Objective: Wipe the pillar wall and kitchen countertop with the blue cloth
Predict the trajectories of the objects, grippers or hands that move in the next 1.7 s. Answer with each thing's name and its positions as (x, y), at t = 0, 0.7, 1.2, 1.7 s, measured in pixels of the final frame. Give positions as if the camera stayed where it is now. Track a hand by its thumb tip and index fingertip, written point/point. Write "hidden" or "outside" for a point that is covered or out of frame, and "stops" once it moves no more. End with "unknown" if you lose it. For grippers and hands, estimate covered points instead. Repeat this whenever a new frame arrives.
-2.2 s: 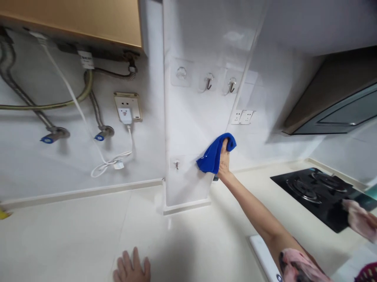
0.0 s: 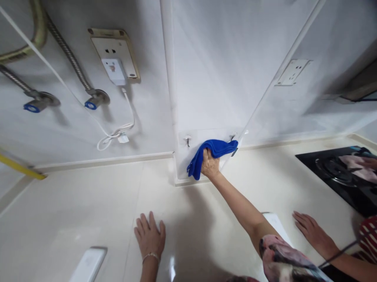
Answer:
blue cloth: (210, 154) (181, 172) (168, 146) (185, 174)
right hand: (200, 159)/(200, 146) (183, 177)/(175, 172) (165, 158)/(156, 146) (186, 177)/(186, 177)

